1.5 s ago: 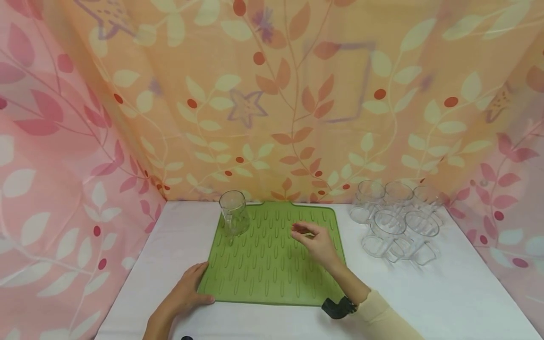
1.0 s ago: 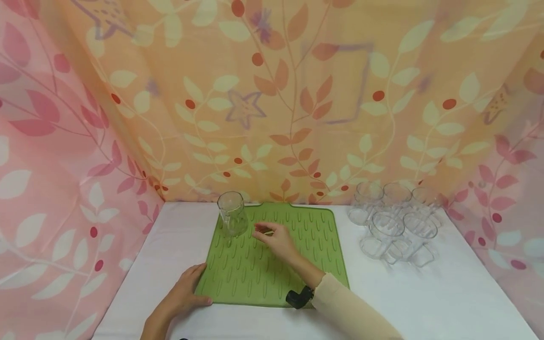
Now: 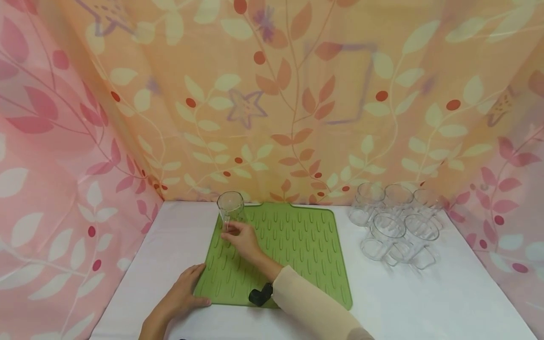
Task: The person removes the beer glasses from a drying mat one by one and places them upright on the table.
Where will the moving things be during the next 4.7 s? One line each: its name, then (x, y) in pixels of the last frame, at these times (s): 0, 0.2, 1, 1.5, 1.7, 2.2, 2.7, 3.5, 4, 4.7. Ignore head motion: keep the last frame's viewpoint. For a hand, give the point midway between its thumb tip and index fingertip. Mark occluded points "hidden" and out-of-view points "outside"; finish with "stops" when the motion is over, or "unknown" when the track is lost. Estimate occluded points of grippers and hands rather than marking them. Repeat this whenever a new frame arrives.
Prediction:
clear glass beer mug: (232, 212) (232, 212) (234, 212) (239, 213) (241, 214) (246, 216) (254, 217) (271, 221) (283, 223) (297, 228)
right hand: (220, 231) (219, 231) (231, 230) (244, 224) (248, 222) (258, 219) (268, 219) (289, 223) (303, 228) (319, 237)

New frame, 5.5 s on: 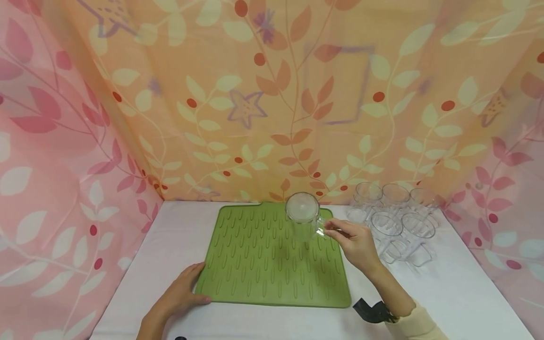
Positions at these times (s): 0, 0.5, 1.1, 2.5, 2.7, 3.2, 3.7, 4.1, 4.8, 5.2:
clear glass beer mug: (302, 217) (297, 221) (296, 227) (288, 232) stops
left hand: (206, 282) (205, 282) (213, 250) (278, 222) (280, 224) (283, 222) (283, 225) (283, 226) stops
right hand: (326, 230) (323, 235) (323, 243) (313, 251) (312, 252) (311, 253) (309, 254) (309, 257) (313, 252) (316, 242)

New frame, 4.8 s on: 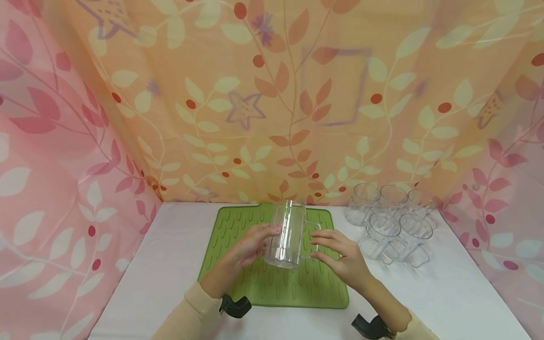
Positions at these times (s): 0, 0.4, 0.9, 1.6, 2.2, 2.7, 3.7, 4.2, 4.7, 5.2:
clear glass beer mug: (286, 234) (285, 236) (284, 243) (287, 250) (290, 252) (291, 252) (294, 254) (294, 253) (304, 248) (318, 235)
left hand: (281, 230) (281, 231) (281, 237) (280, 248) (282, 254) (283, 255) (287, 257) (288, 255) (280, 256) (265, 258)
right hand: (311, 253) (314, 243) (320, 239) (318, 240) (316, 247) (319, 251) (323, 252) (324, 251) (336, 248) (350, 239)

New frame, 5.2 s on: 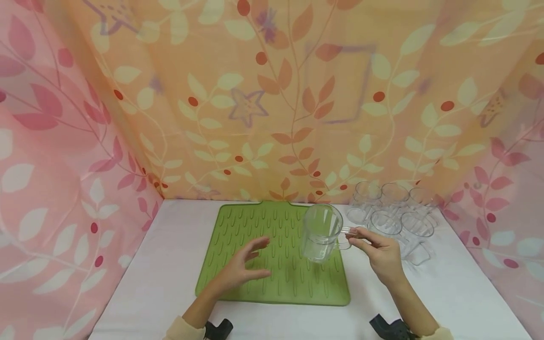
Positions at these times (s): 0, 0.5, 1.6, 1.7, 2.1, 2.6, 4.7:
clear glass beer mug: (320, 233) (334, 219) (374, 196) (378, 195) (396, 192) (413, 192) (461, 222)
left hand: (268, 256) (248, 255) (210, 262) (209, 264) (208, 271) (207, 279) unknown
right hand: (353, 237) (366, 227) (410, 207) (415, 207) (432, 204) (448, 205) (499, 244)

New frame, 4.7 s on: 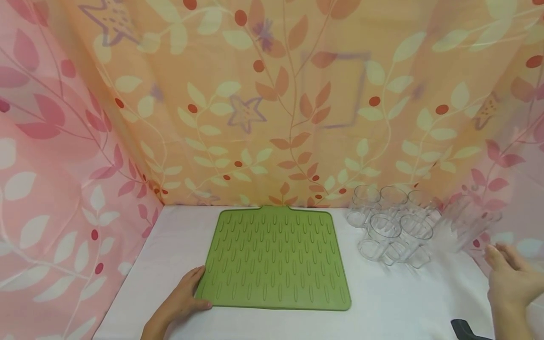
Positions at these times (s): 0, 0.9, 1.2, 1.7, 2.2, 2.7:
clear glass beer mug: (459, 223) (442, 246) stops
right hand: (497, 245) (467, 262) (463, 265) (458, 269) (456, 267) (454, 265)

